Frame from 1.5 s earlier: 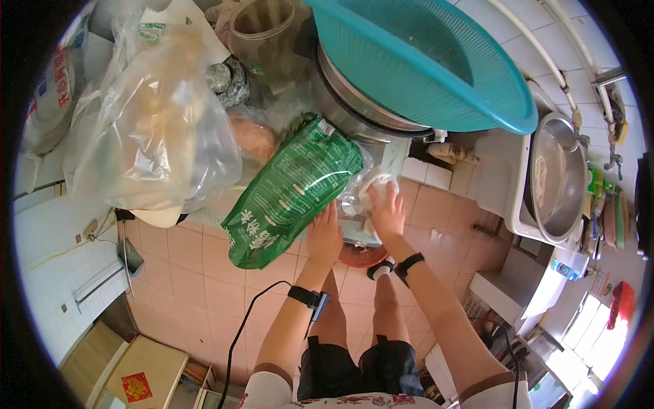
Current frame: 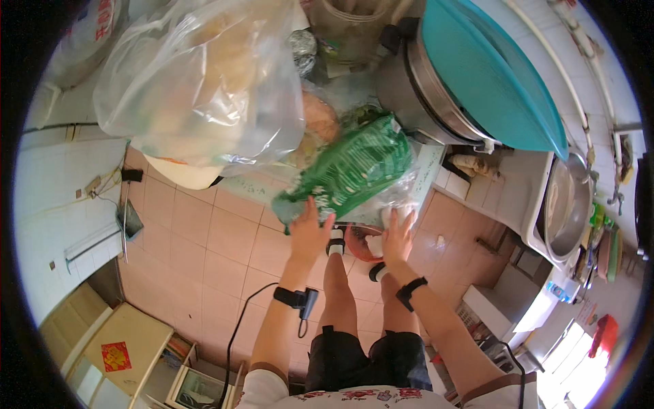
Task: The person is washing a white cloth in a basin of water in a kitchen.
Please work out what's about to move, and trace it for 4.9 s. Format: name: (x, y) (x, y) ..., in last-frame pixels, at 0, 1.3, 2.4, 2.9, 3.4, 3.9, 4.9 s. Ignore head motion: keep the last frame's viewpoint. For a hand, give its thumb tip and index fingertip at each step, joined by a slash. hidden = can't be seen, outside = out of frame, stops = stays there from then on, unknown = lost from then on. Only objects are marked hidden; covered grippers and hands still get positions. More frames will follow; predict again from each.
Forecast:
white cloth: (392, 217) (415, 217) (421, 262) (469, 291) (572, 237) (567, 200) (552, 206)
green noodle packet: (345, 172) (328, 177) (353, 186) stops
left hand: (331, 216)/(307, 197) (308, 217)/(284, 198) (344, 229)/(330, 217) (277, 220)/(282, 220) (264, 244)/(265, 232) (261, 325)/(260, 318) (263, 199)/(266, 190)
right hand: (388, 233)/(395, 210) (416, 241)/(414, 221) (423, 264)/(425, 243) (471, 289)/(481, 277) (572, 232)/(572, 231) (567, 203)/(571, 196) (401, 251)/(399, 242)

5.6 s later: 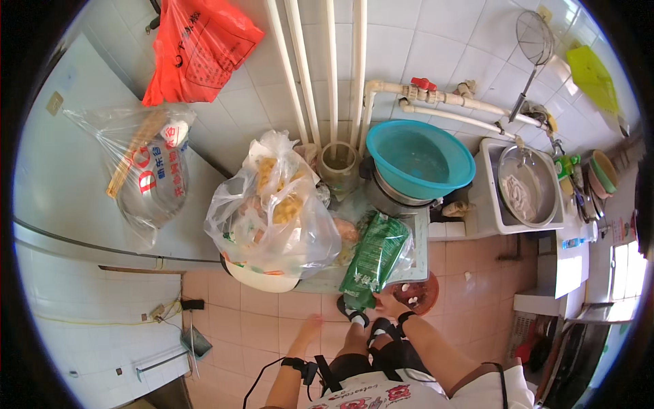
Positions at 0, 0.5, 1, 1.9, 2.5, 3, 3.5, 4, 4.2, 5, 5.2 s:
green noodle packet: (374, 258) (363, 242) (439, 157) (404, 144) stops
clear plastic bag with green print: (405, 256) (405, 256) (405, 256) (405, 256) (405, 256) (383, 235) (418, 248) (399, 267) (390, 266) (379, 283) (390, 268)
bunch of red and green chili peppers: hidden (382, 255) (382, 255) (382, 255) (382, 255) (385, 257) (389, 259) (395, 263) (378, 265) (348, 281) (354, 278)
left hand: (321, 320)/(321, 318) (311, 298)/(311, 294) (291, 285)/(290, 280) (297, 321)/(297, 318) (329, 333)/(328, 329) (348, 301)/(342, 295) (370, 256)/(360, 239) (376, 265)/(364, 244) (337, 258)/(326, 244) (333, 262)/(339, 253) (330, 261)/(337, 252)
right hand: (372, 306)/(370, 298) (388, 223)/(390, 230) (492, 103)/(476, 103) (410, 184)/(401, 186) (401, 261)/(410, 249) (400, 229)/(403, 233) (420, 236)/(407, 223) (439, 270)/(412, 247) (450, 252)/(425, 232) (422, 264)/(411, 253) (395, 285)/(380, 278)

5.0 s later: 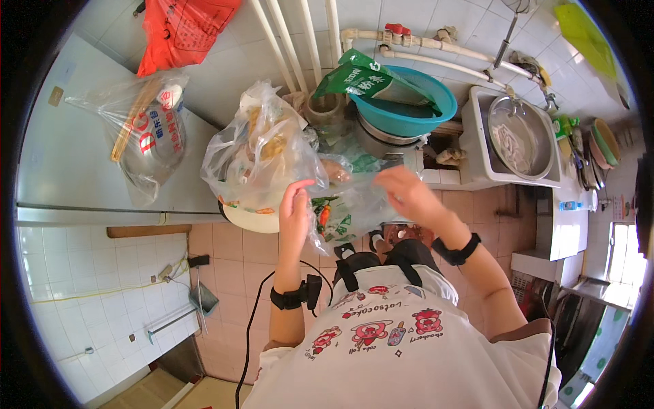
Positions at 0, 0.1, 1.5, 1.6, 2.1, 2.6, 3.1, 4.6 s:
clear plastic bag with green print: (345, 210) (356, 196) (341, 248) (338, 253) (372, 352) (382, 407) outside outside
bunch of red and green chili peppers: (324, 214) (329, 211) (323, 284) hidden hidden hidden outside outside
left hand: (305, 192)/(311, 184) (301, 191)/(308, 183) (308, 317)/(305, 305) (316, 330)/(312, 320) outside/(377, 408) outside outside outside
right hand: (392, 195)/(378, 183) (370, 218)/(353, 210) (344, 284)/(331, 278) (347, 290)/(338, 287) (382, 351)/(377, 350) (405, 386)/(406, 383) (409, 408)/(406, 407) outside

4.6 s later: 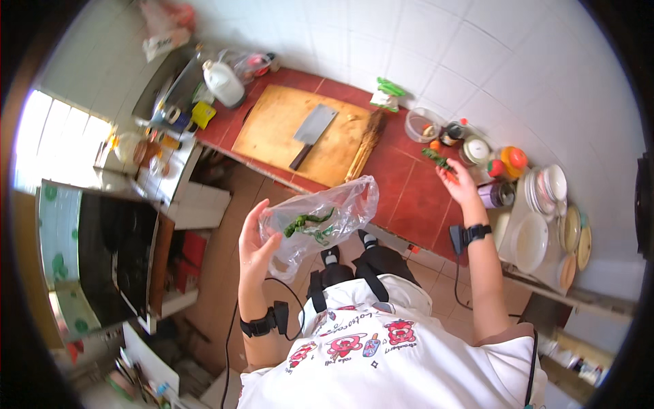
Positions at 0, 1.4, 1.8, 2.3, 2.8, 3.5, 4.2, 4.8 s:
clear plastic bag with green print: (319, 222) (320, 264) (328, 280) (350, 254) (351, 235) (344, 236) (333, 256) (323, 272)
bunch of red and green chili peppers: (440, 163) (419, 128) stops
long green chili pepper: (315, 218) (312, 261) (319, 264) (328, 258) (348, 219) (410, 123) hidden hidden
small green chili pepper: (292, 228) (288, 270) (294, 273) (323, 249) (322, 243) (321, 236) hidden hidden
left hand: (282, 237)/(267, 205) (290, 278)/(277, 252) (290, 289)/(278, 266) (299, 268)/(291, 249) (294, 232)/(295, 229) (278, 253)/(281, 238) (289, 273)/(295, 259) (277, 294)/(281, 281)
right hand: (449, 160)/(444, 159) (316, 251)/(308, 251) (333, 261)/(333, 260) (350, 240)/(342, 243) (384, 191)/(373, 193) (413, 125)/(413, 114) (311, 259)/(303, 249) (324, 269)/(324, 266)

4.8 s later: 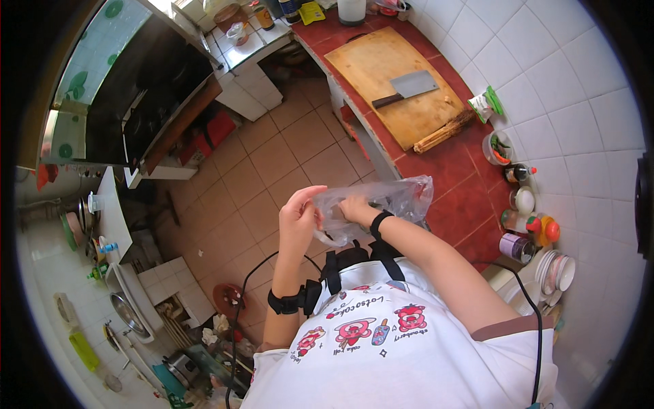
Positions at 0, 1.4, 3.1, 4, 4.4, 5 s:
clear plastic bag with green print: (370, 208) (346, 218) (229, 298) (215, 327) (205, 329) (223, 310)
left hand: (310, 202)/(323, 191) (309, 203)/(315, 194) (214, 322)/(200, 316) (230, 355)/(233, 354) (219, 350)/(224, 349) (240, 319)/(243, 324)
right hand: (345, 211)/(345, 208) (364, 215)/(354, 211) (278, 225)/(272, 206) (189, 296)/(190, 297) (183, 308)/(185, 304) (212, 294)/(212, 290)

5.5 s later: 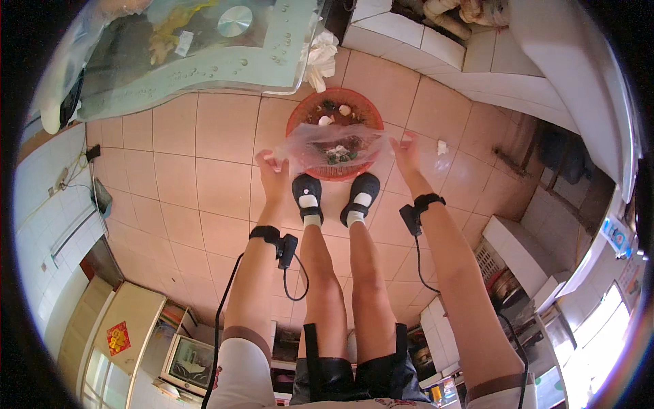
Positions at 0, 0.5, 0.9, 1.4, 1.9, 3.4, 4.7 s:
clear plastic bag with green print: (333, 148) (333, 116) stops
left hand: (285, 159)/(273, 153) (280, 179)/(261, 151) (248, 248)/(222, 226) (196, 270)/(171, 255) (208, 335)/(190, 326) (598, 93)/(583, 68) (610, 80)/(592, 60)
right hand: (390, 140)/(402, 134) (379, 167)/(393, 137) (407, 224)/(417, 197) (547, 195)/(564, 178) (555, 55)/(547, 55) (544, 49)/(537, 22) (558, 62)/(544, 29)

